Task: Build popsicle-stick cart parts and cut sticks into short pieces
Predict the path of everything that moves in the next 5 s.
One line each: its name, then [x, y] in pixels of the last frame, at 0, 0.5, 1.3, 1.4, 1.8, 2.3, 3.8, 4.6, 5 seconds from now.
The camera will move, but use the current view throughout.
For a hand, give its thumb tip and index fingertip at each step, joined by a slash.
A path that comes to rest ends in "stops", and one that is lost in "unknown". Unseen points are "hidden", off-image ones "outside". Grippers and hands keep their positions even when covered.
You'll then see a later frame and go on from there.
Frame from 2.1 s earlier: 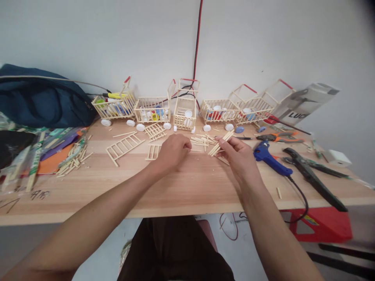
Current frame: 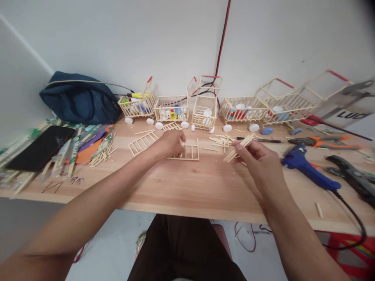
bunch of long wooden sticks: [239, 148] [240, 148] [229, 153] [226, 155] [223, 157] [223, 159] [233, 152] [235, 152] [232, 151]
short wooden stick: [183, 144] [189, 144] [200, 143] [209, 152] [217, 157] [218, 159] hidden hidden hidden
left hand: [180, 151]/[186, 145] [183, 150]/[187, 147] [201, 150]/[200, 142] [211, 154]/[207, 146] [221, 163]/[213, 156] [223, 166]/[213, 159] [219, 167]/[216, 160] [220, 165]/[217, 160] [223, 164]/[217, 160]
right hand: [236, 145]/[233, 147] [235, 145]/[233, 148] [227, 150]/[223, 149] [223, 152]/[220, 151] [219, 156]/[220, 159] [219, 156]/[223, 160] [231, 148]/[229, 149] [233, 148]/[232, 148] [228, 149]/[229, 150]

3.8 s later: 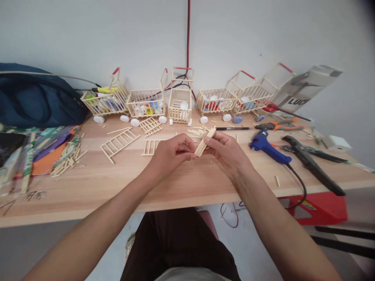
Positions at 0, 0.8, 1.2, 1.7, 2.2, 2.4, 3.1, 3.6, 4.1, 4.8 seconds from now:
bunch of long wooden sticks: [205, 142] [207, 141] [204, 141] [199, 145] [198, 148] [198, 148] [193, 153] [192, 153] [199, 152] [191, 165]
left hand: [196, 158]/[192, 151] [196, 156]/[193, 151] [199, 154]/[194, 152] [195, 154]/[194, 158] [195, 156]/[192, 160] [195, 156]/[192, 160] [198, 158]/[192, 161] [197, 158]/[192, 162] [190, 154]/[187, 158] [186, 148]/[184, 153]
right hand: [204, 139]/[203, 140] [206, 138]/[206, 138] [202, 140]/[203, 141] [200, 140]/[198, 145] [199, 144]/[198, 146] [198, 144]/[198, 146] [196, 146]/[197, 148] [196, 146]/[196, 147] [199, 145]/[198, 146] [197, 141]/[193, 143]

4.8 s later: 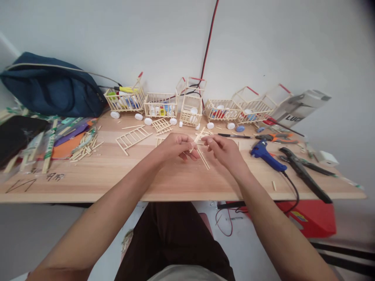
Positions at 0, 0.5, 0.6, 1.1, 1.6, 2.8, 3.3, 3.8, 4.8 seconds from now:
black hand cutter: [302, 172] [302, 172] [302, 172] [302, 172] [302, 172] hidden [299, 163] [281, 156] [218, 132]
short wooden stick: [195, 144] [195, 147] [195, 147] [194, 148] [197, 149] [191, 148] [190, 147] [191, 139] [177, 125]
left hand: [198, 145]/[195, 150] [199, 148]/[198, 153] [199, 149]/[198, 154] [197, 150]/[199, 157] [203, 149]/[200, 159] [197, 149]/[195, 152] [195, 146]/[195, 150] [195, 138]/[194, 142] [182, 123]/[183, 131]
right hand: [207, 141]/[202, 143] [200, 139]/[202, 144] [200, 139]/[203, 144] [200, 141]/[202, 146] [201, 139]/[207, 145] [267, 150]/[267, 150] [303, 178]/[305, 177] unknown

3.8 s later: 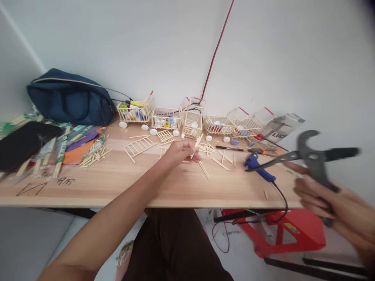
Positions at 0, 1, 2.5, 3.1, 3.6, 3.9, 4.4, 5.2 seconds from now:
black hand cutter: [272, 168] [218, 144] [200, 168] [187, 187] [183, 209] [182, 213] [182, 213] [136, 155]
short wooden stick: [195, 150] [184, 138] hidden hidden hidden hidden hidden hidden
left hand: [199, 149]/[198, 153] [189, 137]/[189, 143] [181, 162]/[182, 168] [167, 182]/[170, 186] [156, 210]/[169, 205] [155, 214]/[169, 207] [154, 215]/[170, 203] [123, 157]/[125, 158]

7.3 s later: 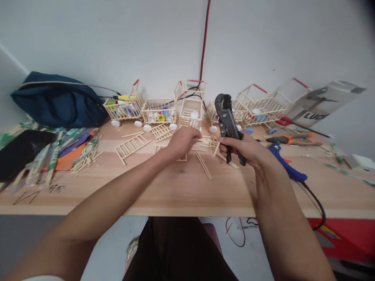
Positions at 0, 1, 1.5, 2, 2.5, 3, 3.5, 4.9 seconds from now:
black hand cutter: [228, 125] [236, 117] [256, 110] [273, 110] [237, 118] [216, 128] [219, 127] [204, 137]
bunch of long wooden sticks: [204, 165] [204, 165] [204, 165] [208, 169] [195, 151] [196, 152] [193, 157] [189, 158]
short wooden stick: [216, 149] [212, 143] [228, 134] [246, 125] [214, 144] [200, 147] [201, 146] hidden
left hand: [195, 140]/[200, 142] [196, 153]/[195, 152] [191, 155]/[195, 153] [199, 161]/[198, 164] [194, 160]/[190, 159] [198, 162]/[192, 160] [176, 171]/[177, 174] [188, 166]/[184, 173]
right hand: [216, 140]/[222, 145] [215, 133]/[217, 135] [230, 125]/[234, 129] [249, 116]/[249, 123] [217, 132]/[220, 136] [200, 140]/[205, 148] [202, 140]/[206, 145] [192, 149]/[195, 153]

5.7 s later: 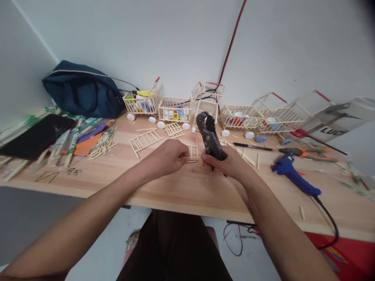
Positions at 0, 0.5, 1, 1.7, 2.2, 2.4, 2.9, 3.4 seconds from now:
black hand cutter: [210, 139] [226, 132] [201, 150] [168, 161] [144, 160] [136, 158] [122, 157] [106, 155]
bunch of long wooden sticks: [194, 159] [197, 139] [178, 139] [149, 155] [131, 155] [125, 152] hidden hidden
left hand: [183, 159]/[182, 167] [197, 147]/[194, 143] [184, 146]/[185, 157] [147, 160]/[143, 173] [126, 159]/[128, 168] [117, 158]/[122, 165] [101, 161]/[112, 162] [84, 162]/[92, 166]
right hand: [202, 156]/[205, 162] [207, 144]/[208, 151] [192, 154]/[192, 166] [167, 171]/[176, 184] [138, 169]/[156, 180] [130, 166]/[148, 178] [116, 165]/[140, 179] [101, 165]/[126, 171]

